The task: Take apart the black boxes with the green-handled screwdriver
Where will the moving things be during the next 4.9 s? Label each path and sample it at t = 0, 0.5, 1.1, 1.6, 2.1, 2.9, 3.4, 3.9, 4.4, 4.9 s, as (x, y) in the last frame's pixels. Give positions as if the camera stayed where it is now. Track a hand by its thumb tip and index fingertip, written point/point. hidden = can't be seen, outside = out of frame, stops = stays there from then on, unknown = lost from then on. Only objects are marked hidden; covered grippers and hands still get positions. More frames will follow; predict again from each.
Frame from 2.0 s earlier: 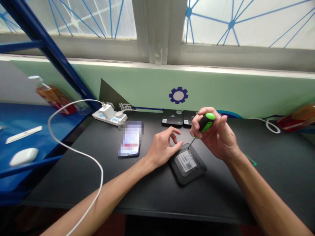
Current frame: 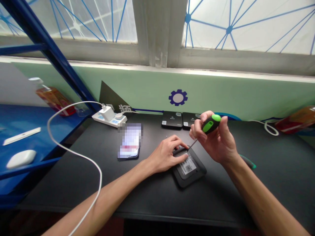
lime green and black screwdriver: (206, 129) (206, 129) (203, 128) (204, 129) (205, 130) (203, 129) (202, 129) (208, 128) (215, 124) (217, 123)
left hand: (188, 157)/(189, 150) (188, 157)/(189, 150) (192, 162)/(189, 150) (192, 162)/(189, 151) (192, 162)/(189, 150) (192, 162)/(189, 150) (192, 162)/(189, 150) (192, 162)/(189, 151) (187, 151)/(188, 151) (163, 127)/(167, 124)
right hand: (224, 114)/(205, 124) (224, 113)/(206, 123) (217, 113)/(201, 121) (223, 113)/(201, 119) (216, 120)/(205, 121) (216, 119)/(203, 117) (215, 116)/(199, 121) (226, 111)/(208, 118) (237, 105)/(221, 113) (233, 105)/(222, 110)

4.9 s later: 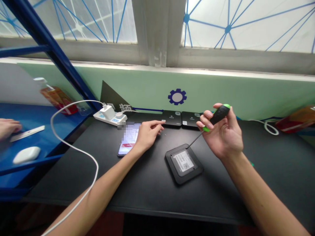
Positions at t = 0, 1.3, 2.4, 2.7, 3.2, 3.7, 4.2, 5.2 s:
lime green and black screwdriver: (213, 122) (210, 124) (214, 122) (209, 123) (201, 126) (203, 127) stops
left hand: (162, 126)/(166, 123) (163, 134)/(166, 129) (194, 186)/(193, 138) (187, 183)/(195, 138) (192, 185)/(194, 146) (187, 181)/(194, 148) stops
right hand: (229, 104)/(218, 109) (222, 106)/(215, 111) (228, 103)/(220, 110) (224, 105)/(210, 113) (215, 112)/(204, 113) (214, 115)/(208, 115) (221, 112)/(211, 116) (216, 114)/(209, 116)

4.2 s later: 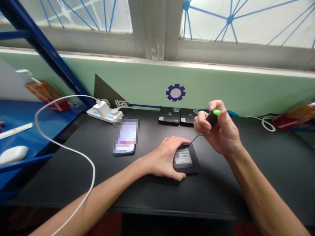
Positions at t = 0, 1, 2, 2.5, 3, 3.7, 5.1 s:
right hand: (223, 107)/(212, 112) (218, 110)/(210, 113) (218, 108)/(207, 115) (219, 108)/(203, 115) (216, 113)/(208, 113) (216, 113)/(205, 115) (220, 115)/(208, 112)

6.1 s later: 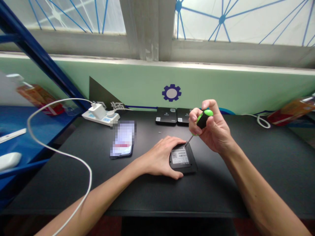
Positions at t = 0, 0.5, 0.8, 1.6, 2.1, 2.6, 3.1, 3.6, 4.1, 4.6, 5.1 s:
right hand: (212, 117)/(203, 110) (210, 114)/(203, 112) (215, 112)/(197, 114) (213, 108)/(194, 113) (209, 114)/(197, 107) (211, 113)/(202, 109) (212, 109)/(201, 113) (219, 103)/(199, 115) (218, 108)/(196, 109) (206, 115)/(201, 111) (212, 105)/(196, 114)

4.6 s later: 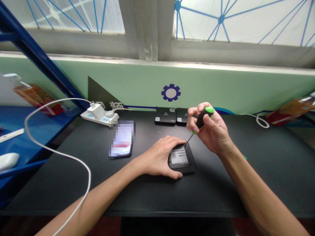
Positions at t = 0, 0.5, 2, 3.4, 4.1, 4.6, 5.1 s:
lime green and black screwdriver: (200, 122) (199, 121) (213, 115) stops
left hand: (183, 179)/(188, 145) (183, 179)/(188, 145) (159, 122)/(157, 122) (155, 131)/(158, 131) stops
right hand: (205, 115)/(200, 111) (212, 105)/(196, 114) (235, 95)/(222, 102) (235, 92)/(227, 101) (231, 92)/(225, 102) stops

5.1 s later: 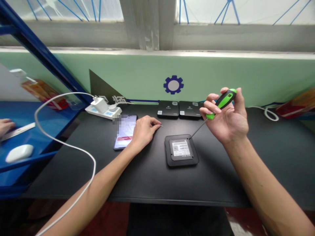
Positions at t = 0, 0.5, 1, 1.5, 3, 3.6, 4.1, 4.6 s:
lime green and black screwdriver: (217, 107) (218, 106) (219, 109) (228, 112) (217, 140) (221, 139) stops
dark green slim screwdriver: hidden hidden hidden hidden (226, 137) (230, 136) (240, 159) (228, 157)
left hand: (159, 125)/(160, 125) (159, 125)/(161, 125) (156, 121)/(158, 118) (178, 135)/(175, 128) (185, 170)/(191, 131) (183, 168)/(192, 130) (188, 152)/(185, 131) (192, 168)/(201, 148)
right hand: (236, 83)/(231, 93) (238, 83)/(231, 93) (245, 81)/(233, 93) (249, 79)/(217, 101) (221, 141)/(223, 133) (228, 135)/(229, 138) (233, 165)/(232, 158) (221, 161)/(222, 157)

